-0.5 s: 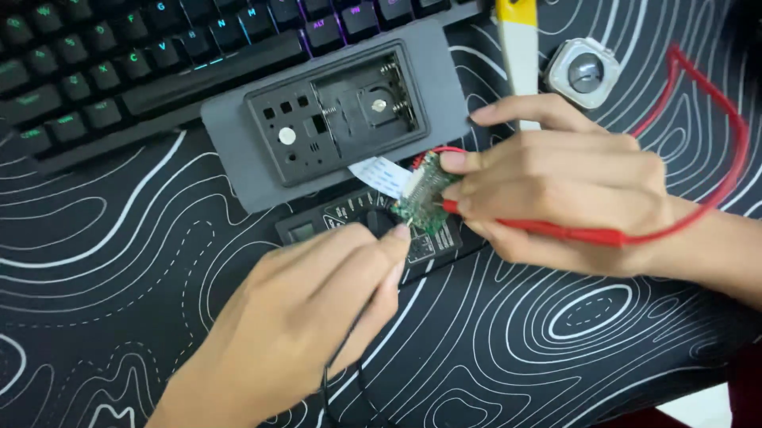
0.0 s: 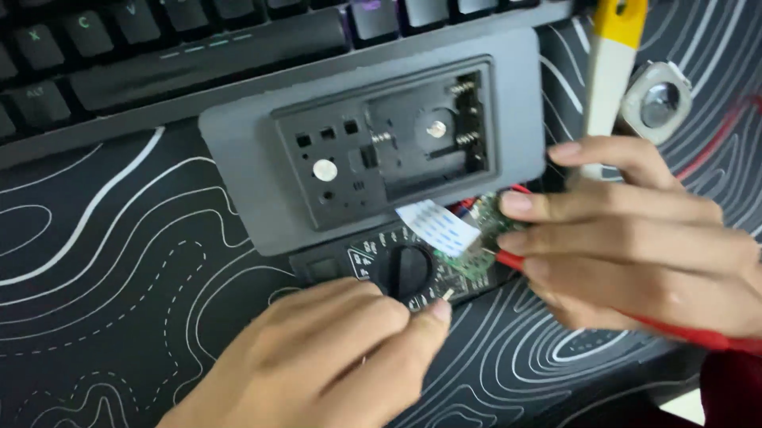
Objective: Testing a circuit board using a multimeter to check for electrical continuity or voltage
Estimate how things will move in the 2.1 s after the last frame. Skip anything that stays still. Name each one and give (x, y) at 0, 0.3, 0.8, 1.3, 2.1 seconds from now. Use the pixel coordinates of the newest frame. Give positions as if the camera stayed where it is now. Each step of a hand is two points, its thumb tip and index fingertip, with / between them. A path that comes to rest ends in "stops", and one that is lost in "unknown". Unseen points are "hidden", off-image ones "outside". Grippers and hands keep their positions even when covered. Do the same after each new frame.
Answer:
black multimeter probe: (426, 311) (437, 294) (438, 279) (444, 270) (442, 276)
left hand: (426, 344)/(442, 317) (435, 301)/(441, 305) (438, 282)/(444, 289) (447, 301)/(455, 277) (466, 366)/(457, 283)

